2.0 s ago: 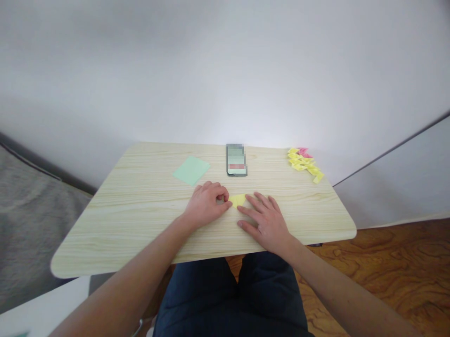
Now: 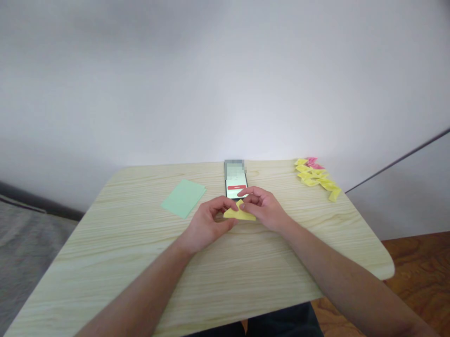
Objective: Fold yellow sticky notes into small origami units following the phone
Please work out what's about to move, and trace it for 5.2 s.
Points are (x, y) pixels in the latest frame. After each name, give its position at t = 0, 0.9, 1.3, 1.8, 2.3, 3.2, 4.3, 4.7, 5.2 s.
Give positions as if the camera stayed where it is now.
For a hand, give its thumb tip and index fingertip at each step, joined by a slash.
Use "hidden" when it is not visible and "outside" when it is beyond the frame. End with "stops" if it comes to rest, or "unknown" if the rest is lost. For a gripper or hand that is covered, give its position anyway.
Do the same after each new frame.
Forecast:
folded yellow sticky note: (240, 213) (237, 206) (235, 204) (236, 205) (236, 206) (237, 207) (233, 208) (234, 207) (236, 203)
left hand: (237, 221)/(237, 212) (236, 212)/(234, 211) (236, 210)/(232, 211) (235, 211)/(231, 207) (234, 210)/(231, 206) (235, 208)/(233, 204) (235, 210)/(232, 201) (234, 208)/(231, 200) (232, 205)/(230, 201)
right hand: (240, 206)/(238, 197) (240, 218)/(240, 205) (239, 213)/(239, 210) (239, 213)/(241, 209) (240, 211)/(243, 207) (240, 211)/(240, 202) (243, 210)/(241, 205) (244, 206)/(242, 203) (246, 204)/(244, 198)

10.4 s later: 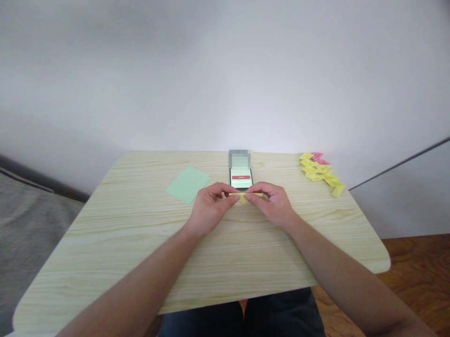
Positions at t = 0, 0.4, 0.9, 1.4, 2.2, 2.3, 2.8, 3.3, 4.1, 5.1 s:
right hand: (247, 196)/(246, 195) (247, 196)/(245, 194) (247, 196)/(244, 196) (247, 196)/(245, 197) (249, 194)/(247, 195) (249, 194)/(247, 195) (249, 194)/(249, 197) (253, 194)/(253, 196) (254, 195)/(254, 196) (244, 203)/(249, 205)

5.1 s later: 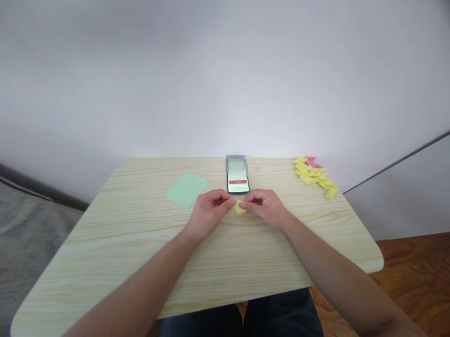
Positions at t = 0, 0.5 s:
right hand: (240, 206)/(245, 209) (245, 198)/(247, 202)

